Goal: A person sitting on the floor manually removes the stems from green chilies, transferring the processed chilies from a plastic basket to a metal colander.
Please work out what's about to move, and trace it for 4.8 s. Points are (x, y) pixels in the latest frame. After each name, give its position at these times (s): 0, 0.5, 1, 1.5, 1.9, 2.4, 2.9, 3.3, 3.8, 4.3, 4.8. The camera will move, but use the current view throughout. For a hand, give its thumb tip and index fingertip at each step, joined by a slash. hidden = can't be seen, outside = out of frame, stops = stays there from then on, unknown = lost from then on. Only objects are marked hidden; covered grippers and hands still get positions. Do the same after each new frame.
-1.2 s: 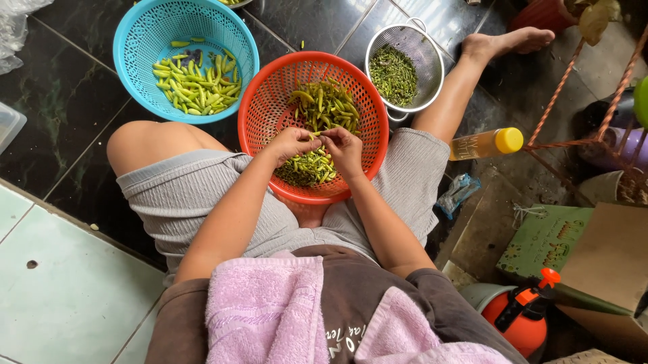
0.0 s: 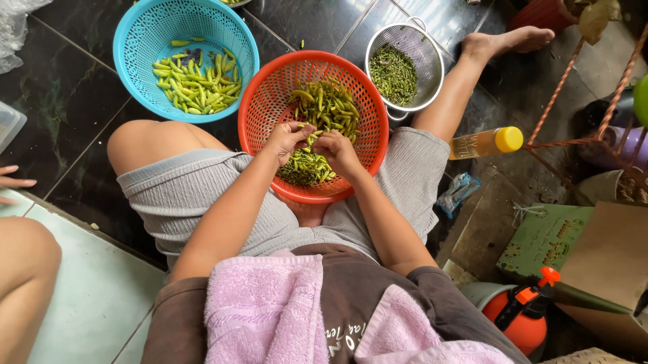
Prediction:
small green chili: (314, 135) (201, 43) hidden hidden hidden hidden hidden hidden hidden hidden hidden
small green chili: hidden hidden (313, 135) (304, 129) (293, 128) (285, 126) hidden hidden hidden hidden hidden
left hand: (315, 126)/(313, 126) (213, 40)/(205, 32) (317, 142)/(314, 134) (300, 122)/(306, 120) (304, 130)/(301, 127) (301, 121)/(300, 110) (298, 118)/(297, 111) (311, 130)/(309, 124) (283, 106)/(287, 105) (302, 117)/(297, 119) (302, 126)/(299, 120)
right hand: (310, 147)/(312, 150) (321, 154)/(314, 146) (316, 133)/(316, 132) (314, 140)/(311, 129) (309, 142)/(306, 132) (301, 143)/(301, 137) (308, 135)/(304, 133) (310, 124)/(309, 127) (293, 136)/(298, 133) (300, 124)/(303, 118) (300, 112)/(303, 117)

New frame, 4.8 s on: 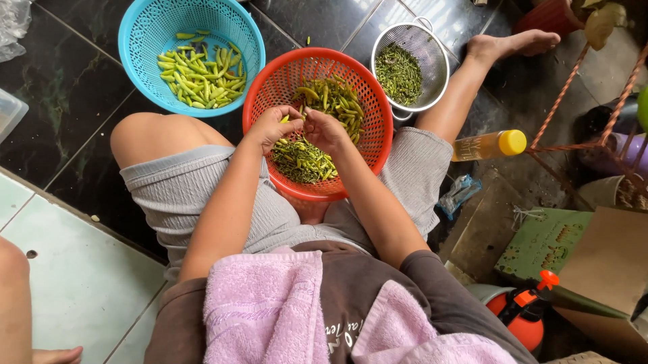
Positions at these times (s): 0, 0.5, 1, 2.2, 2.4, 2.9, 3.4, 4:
small green chili: (303, 117) (282, 118) hidden hidden hidden hidden hidden hidden
small green chili: hidden hidden (303, 112) (300, 126) (295, 131) hidden hidden hidden
left hand: (306, 123)/(303, 117) (287, 102)/(282, 102) (306, 113)/(302, 112) (298, 130)/(298, 127) (293, 131)/(293, 131) (272, 97)/(262, 76) (304, 135)/(304, 129) (290, 118)/(290, 113)
right hand: (304, 109)/(306, 114) (285, 127)/(289, 118) (306, 106)/(305, 109) (305, 117)/(303, 123) (298, 122)/(298, 129) (288, 156)/(291, 150) (306, 130)/(308, 120) (305, 127)/(307, 123)

